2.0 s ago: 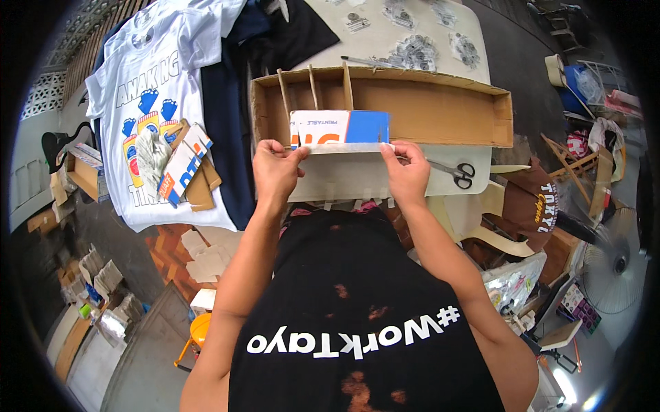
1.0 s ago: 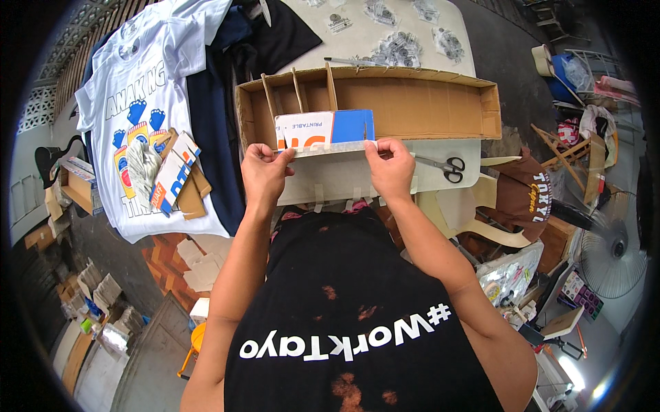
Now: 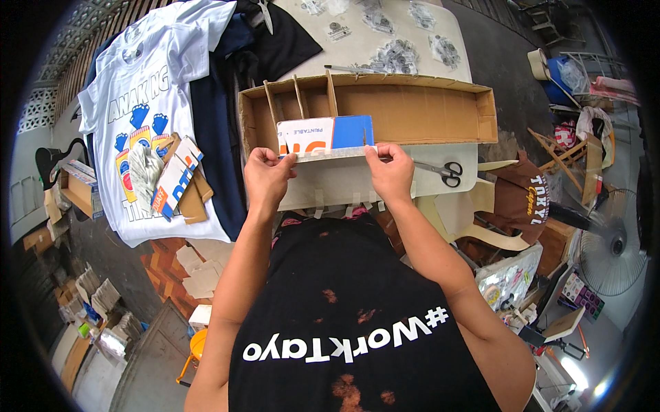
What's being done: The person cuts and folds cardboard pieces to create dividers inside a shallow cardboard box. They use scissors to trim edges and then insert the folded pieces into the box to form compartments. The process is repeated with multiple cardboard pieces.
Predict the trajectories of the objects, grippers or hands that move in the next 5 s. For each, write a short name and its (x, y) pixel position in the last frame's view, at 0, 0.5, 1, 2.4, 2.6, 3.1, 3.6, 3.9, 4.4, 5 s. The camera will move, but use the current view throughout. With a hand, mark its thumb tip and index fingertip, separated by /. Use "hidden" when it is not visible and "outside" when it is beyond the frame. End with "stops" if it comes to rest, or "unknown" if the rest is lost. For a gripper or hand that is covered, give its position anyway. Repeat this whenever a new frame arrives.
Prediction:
black-handled scissors: (440, 171) (440, 171) (440, 171) (407, 222) (410, 226) (455, 200) (419, 141) (400, 150) (397, 147) (425, 164)
left hand: (293, 153)/(275, 156) (278, 157)/(271, 158) (334, 167)/(354, 149) (377, 181)/(372, 178) (369, 172)/(365, 172) (369, 142)/(364, 140) (367, 138)/(362, 137) (370, 146)/(364, 138) (367, 142)/(368, 137) (302, 189)/(310, 205)
right hand: (369, 148)/(373, 153) (368, 149)/(374, 153) (367, 147)/(373, 152) (417, 238)/(415, 221) (418, 242)/(417, 226) (450, 210)/(460, 195) (417, 148)/(424, 131) (403, 150)/(403, 132) (399, 148)/(392, 141) (426, 165)/(428, 156)

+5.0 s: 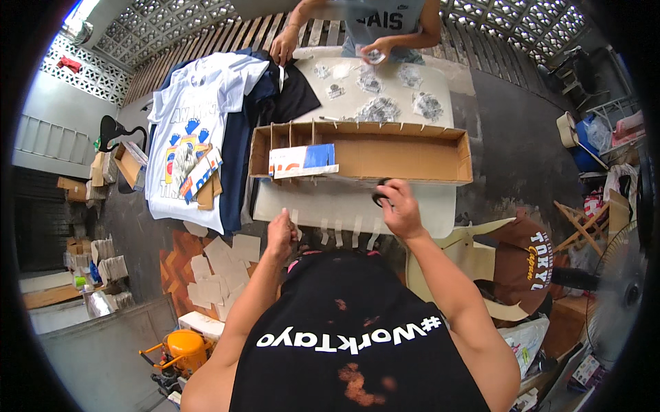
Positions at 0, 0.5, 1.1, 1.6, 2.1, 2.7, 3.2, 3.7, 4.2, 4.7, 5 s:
blue and white printed cardboard divider: (303, 161) (303, 159) (308, 159) (307, 160) (308, 169) (309, 169) (306, 170) (306, 170) (308, 169) (319, 190) (322, 193)
black-handled scissors: (369, 188) (334, 222) (330, 209) (339, 218) (401, 219) (406, 217) stops
left hand: (286, 208)/(289, 222) (300, 164)/(303, 156) (316, 170)/(324, 164) (313, 161)/(318, 157) (328, 164)/(333, 158) (326, 163)/(323, 161) (294, 197)/(294, 209) (273, 211)/(275, 202) (270, 201)/(273, 189) (266, 194)/(268, 188) (264, 192)/(266, 190)
right hand: (384, 199)/(381, 187) (336, 237)/(342, 227) (332, 224)/(339, 214) (345, 235)/(350, 222) (411, 236)/(412, 226) (339, 177)/(347, 181) (335, 220)/(336, 217) (332, 218)/(336, 212) (325, 179)/(327, 188) (344, 199)/(345, 203) (350, 204)/(348, 205)

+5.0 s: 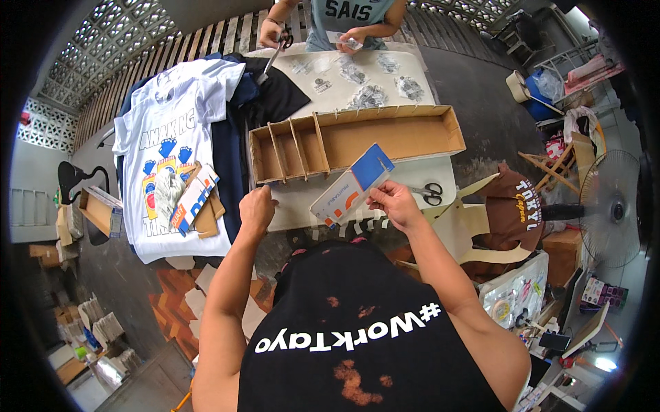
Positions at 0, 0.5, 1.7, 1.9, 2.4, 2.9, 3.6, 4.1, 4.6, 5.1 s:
blue and white printed cardboard divider: (352, 185) (335, 181) (365, 158) (357, 139) (351, 129) (351, 134) (351, 139) (350, 144) stops
left hand: (268, 202)/(269, 199) (319, 195)/(315, 186) (349, 189)/(351, 188) (334, 178)/(333, 175) (320, 172)/(320, 168) (320, 171)/(320, 167) (338, 186)/(331, 161) (346, 184)/(334, 179) stops
right hand: (372, 191)/(370, 193) (347, 184)/(344, 186) (360, 147)/(361, 149) (352, 131)/(359, 131) (347, 126)/(355, 125) (348, 130)/(356, 130) (346, 137)/(356, 135) (348, 143)/(356, 142) (346, 145)/(353, 147) (348, 148)/(356, 149)

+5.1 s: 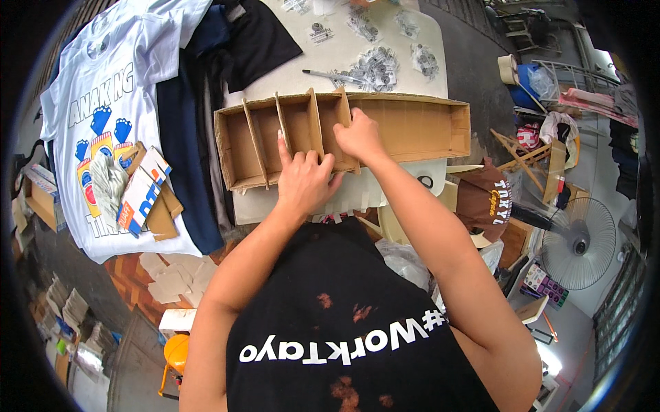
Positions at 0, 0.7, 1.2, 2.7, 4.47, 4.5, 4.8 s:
blue and white printed cardboard divider: (350, 130) (348, 128) (349, 123) (346, 111) (342, 122) stops
long shallow cardboard box: (342, 134) (342, 134) (342, 134) (391, 125) (359, 141) stops
left hand: (337, 174)/(324, 166) (337, 176)/(324, 167) (337, 176)/(325, 166) (336, 124)/(319, 119) (335, 167)/(319, 160) stops
right hand: (342, 124)/(350, 124) (339, 130)/(349, 132) (340, 111)/(349, 123) (406, 210)/(406, 207) (337, 121)/(344, 121) (338, 122)/(343, 121) (341, 119)/(347, 118)

